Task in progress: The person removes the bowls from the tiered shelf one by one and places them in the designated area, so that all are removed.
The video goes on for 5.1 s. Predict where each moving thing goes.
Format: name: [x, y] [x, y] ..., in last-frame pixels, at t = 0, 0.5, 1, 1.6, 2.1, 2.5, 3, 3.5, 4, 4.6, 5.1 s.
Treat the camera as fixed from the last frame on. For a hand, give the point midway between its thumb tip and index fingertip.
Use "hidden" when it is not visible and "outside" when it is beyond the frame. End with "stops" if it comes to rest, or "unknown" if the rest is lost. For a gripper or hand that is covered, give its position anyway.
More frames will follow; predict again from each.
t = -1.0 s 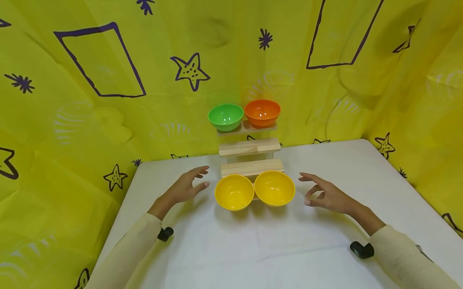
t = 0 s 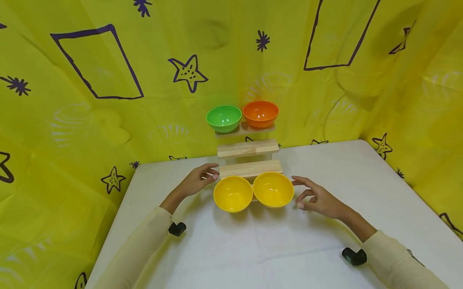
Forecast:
yellow plastic bowl: [273, 189] [273, 189] [273, 189] [273, 189] [273, 189] [273, 189] [273, 190] [274, 190] [275, 190] [284, 195] [285, 207]
right hand: [298, 191] [296, 192] [296, 191] [292, 191] [286, 188] [283, 190] [282, 190] [283, 189] [283, 189] [293, 195] [294, 206]

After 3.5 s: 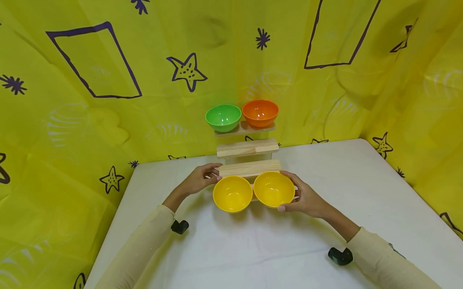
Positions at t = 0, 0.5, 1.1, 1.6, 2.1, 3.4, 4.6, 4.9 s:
yellow plastic bowl: [274, 189] [275, 190] [284, 195] [285, 207] [282, 217] [257, 238] [225, 252] [217, 252]
right hand: [283, 189] [283, 189] [293, 195] [294, 206] [290, 215] [266, 236] [233, 248] [225, 249]

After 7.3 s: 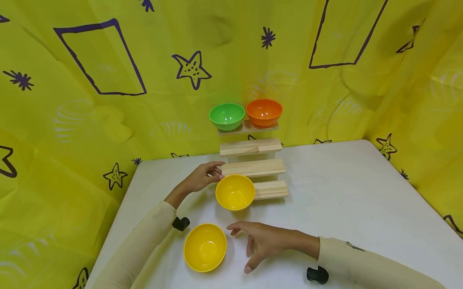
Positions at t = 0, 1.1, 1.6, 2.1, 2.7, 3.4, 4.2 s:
right hand: [239, 250] [268, 207] [265, 195] [257, 194] [250, 192] [243, 192] [242, 192]

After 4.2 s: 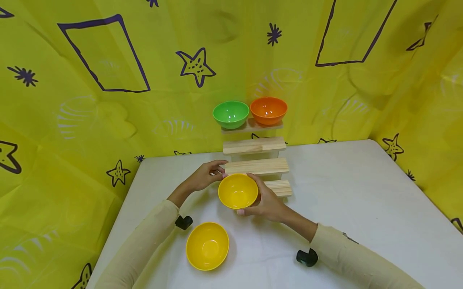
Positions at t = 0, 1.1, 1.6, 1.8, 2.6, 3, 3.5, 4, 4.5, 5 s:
yellow plastic bowl: [238, 191] [246, 189] [251, 189] [253, 191] [256, 202] [258, 210] [258, 218] [256, 226] [252, 233] [251, 235]
right hand: [245, 191] [253, 188] [259, 189] [261, 191] [265, 202] [267, 208] [267, 217] [264, 224] [260, 230] [258, 233]

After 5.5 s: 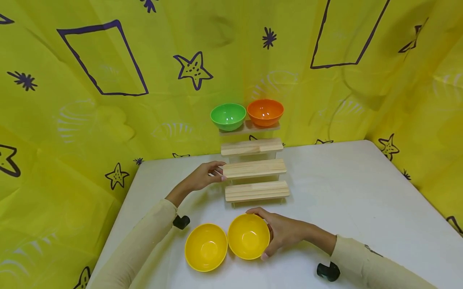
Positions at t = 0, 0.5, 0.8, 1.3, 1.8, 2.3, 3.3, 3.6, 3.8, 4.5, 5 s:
right hand: [257, 234] [258, 236] [258, 236] [258, 233] [266, 219] [281, 192] [291, 135] [291, 123] [291, 117] [280, 111] [276, 110]

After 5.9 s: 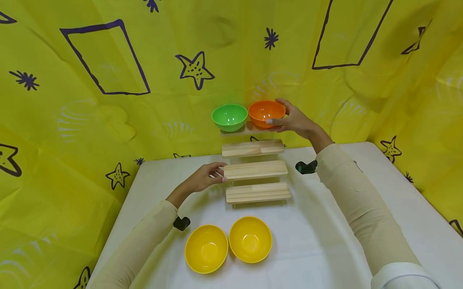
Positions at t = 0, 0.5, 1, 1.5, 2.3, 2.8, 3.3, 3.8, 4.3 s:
orange plastic bowl: [267, 113] [267, 113] [274, 114] [278, 125] [282, 142] [285, 152] [288, 163] [292, 173] [295, 189]
right hand: [277, 109] [277, 109] [283, 111] [288, 122] [291, 142] [295, 152] [298, 162] [301, 173] [305, 189]

